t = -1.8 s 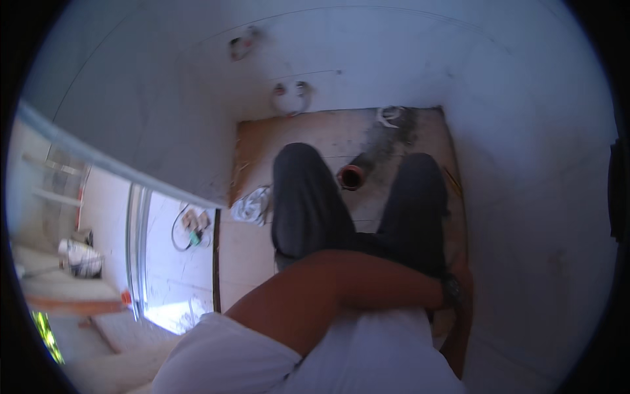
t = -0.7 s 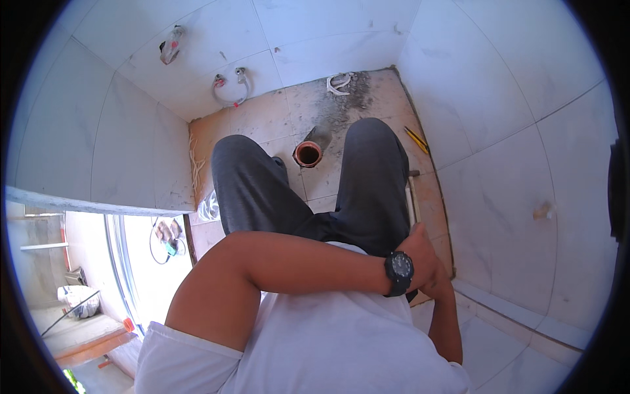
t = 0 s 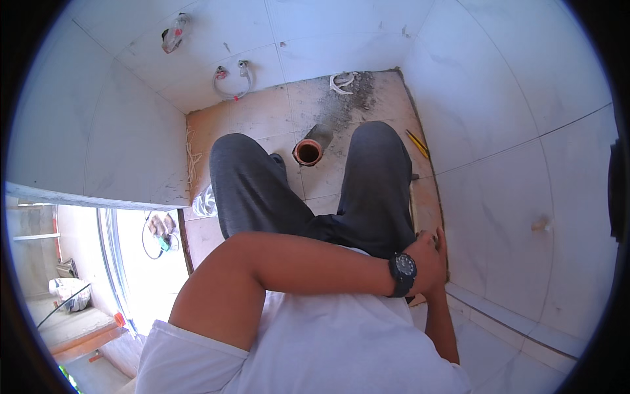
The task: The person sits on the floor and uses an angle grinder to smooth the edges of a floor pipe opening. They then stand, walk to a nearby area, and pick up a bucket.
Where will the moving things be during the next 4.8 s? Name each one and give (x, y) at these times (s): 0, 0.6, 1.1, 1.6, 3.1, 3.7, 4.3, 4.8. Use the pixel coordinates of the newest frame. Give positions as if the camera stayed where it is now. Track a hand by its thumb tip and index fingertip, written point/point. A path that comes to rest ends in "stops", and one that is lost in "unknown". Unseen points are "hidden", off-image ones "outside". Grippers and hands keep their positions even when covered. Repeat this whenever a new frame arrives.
green tape measure: hidden (413, 244) (414, 241) (409, 264) (423, 249) hidden hidden hidden
left hand: (421, 272)/(418, 265) (403, 254)/(395, 251) (406, 252)/(395, 250) (404, 268)/(396, 261) (417, 281)/(412, 280) (390, 160)/(380, 149) (316, 143)/(322, 133) (298, 184)/(294, 191)
right hand: (405, 265)/(426, 234) (411, 262)/(419, 225) (418, 262)/(418, 225) (416, 287)/(420, 248) (411, 265)/(427, 238) (431, 238)/(431, 226) (399, 144)/(403, 145) (426, 75)/(423, 77)

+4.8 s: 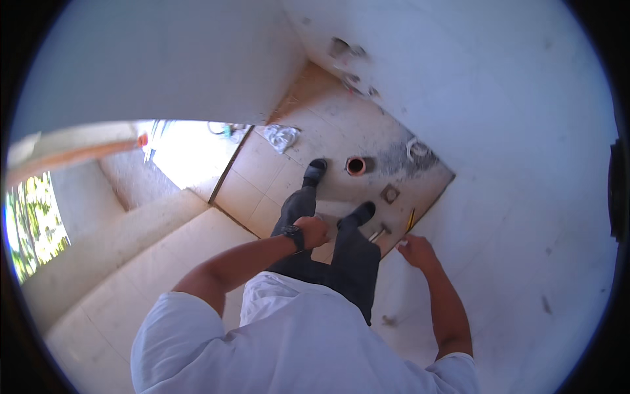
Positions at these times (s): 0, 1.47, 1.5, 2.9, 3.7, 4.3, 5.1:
white cloth rag: (280, 137) (272, 140) (268, 141) (260, 85) (348, 54) (348, 54) (273, 75)
left hand: (324, 238)/(321, 234) (256, 186)/(260, 189) (256, 186)/(261, 188) (192, 199)/(190, 192) (187, 164)/(187, 159) (188, 145)/(189, 140) (155, 149)/(150, 139)
right hand: (399, 247)/(405, 240) (280, 145)/(284, 145) (277, 145)/(281, 145) (255, 59)/(256, 59) (317, 161)/(324, 160) (354, 90)/(367, 92) (288, 50)/(293, 40)

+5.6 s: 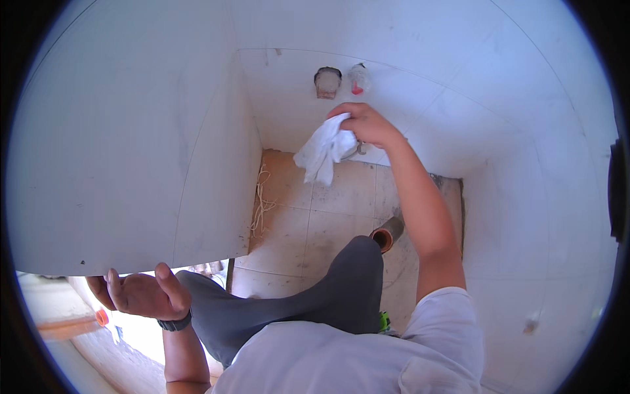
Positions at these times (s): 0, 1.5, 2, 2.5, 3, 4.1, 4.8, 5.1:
white cloth rag: (325, 148) (341, 145) (344, 147) (330, 168) hidden hidden hidden hidden
left hand: (157, 267)/(105, 264) (168, 244)/(128, 241) (173, 242)/(138, 240) (98, 260)/(96, 256) (166, 202)/(171, 209) (155, 271)/(164, 272) outside outside
right hand: (345, 126)/(333, 118) (354, 128)/(354, 126) (338, 152)/(334, 143) (281, 183)/(285, 160) (221, 251)/(255, 208) (285, 280)/(285, 238) (143, 362)/(155, 346) (96, 310)/(109, 309)

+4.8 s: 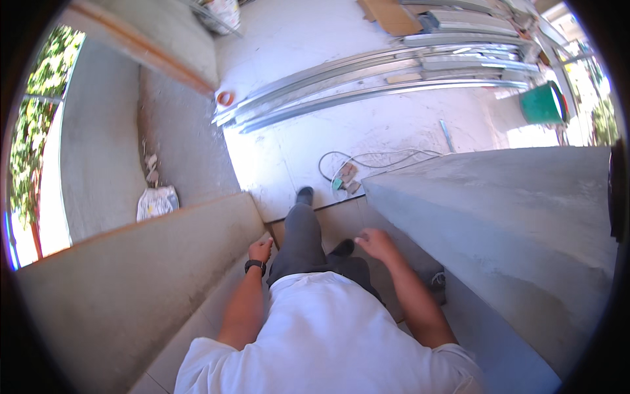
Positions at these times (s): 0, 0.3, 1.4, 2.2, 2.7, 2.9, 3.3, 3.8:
orange angle grinder: hidden hidden (489, 169) (489, 169) (488, 170) (485, 171) (501, 150) (502, 94)
left hand: (271, 241)/(269, 248) (246, 216)/(243, 213) (384, 31)/(373, 34) (507, 83)/(508, 82) (500, 99)/(503, 96) (500, 100)/(503, 97) (497, 102)/(499, 104) (520, 92)/(521, 95)
right hand: (356, 240)/(362, 236) (338, 185)/(343, 189) (455, 124)/(452, 128) (506, 140)/(501, 147) (481, 161)/(478, 171) (479, 162)/(476, 171) (494, 139)/(489, 146) (486, 80)/(483, 88)

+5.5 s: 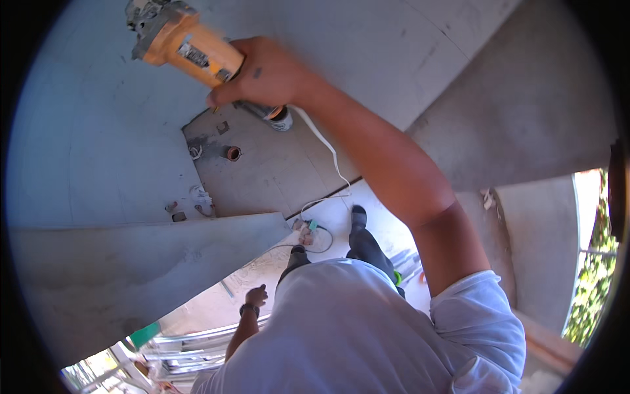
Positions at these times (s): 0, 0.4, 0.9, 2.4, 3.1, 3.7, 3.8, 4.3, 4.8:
orange angle grinder: (197, 54) (215, 104) (229, 120) (241, 145) (233, 151) stops
left hand: (266, 288)/(266, 289) (323, 295)/(327, 300) (322, 261)/(325, 263) (250, 144)/(257, 151) (236, 148)/(236, 150) stops
right hand: (217, 108)/(229, 79) (240, 122)/(228, 107) (246, 124)/(245, 116) (254, 155)/(260, 157) (246, 159)/(249, 157) stops

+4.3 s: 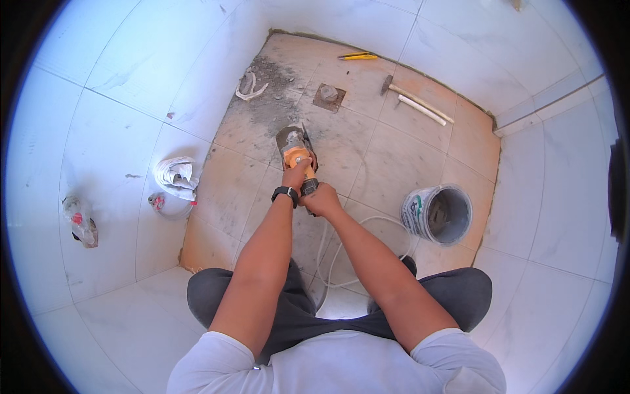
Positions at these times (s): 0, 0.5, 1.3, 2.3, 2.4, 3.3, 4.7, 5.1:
orange angle grinder: (299, 161) (298, 164) (299, 159) (283, 176) (286, 172) (292, 171) (300, 167) (285, 174)
left hand: (308, 158)/(305, 161) (306, 161)/(305, 165) (307, 157)/(302, 159) (294, 170)/(292, 174) (298, 168)/(296, 172) (303, 166)/(302, 172) (310, 161)/(311, 166) (296, 166)/(298, 172)
right hand: (300, 202)/(313, 198) (299, 203)/(312, 200) (300, 203)/(315, 196) (297, 216)/(307, 207) (298, 214)/(308, 206) (301, 211)/(313, 205) (304, 207)/(316, 200) (294, 213)/(305, 207)

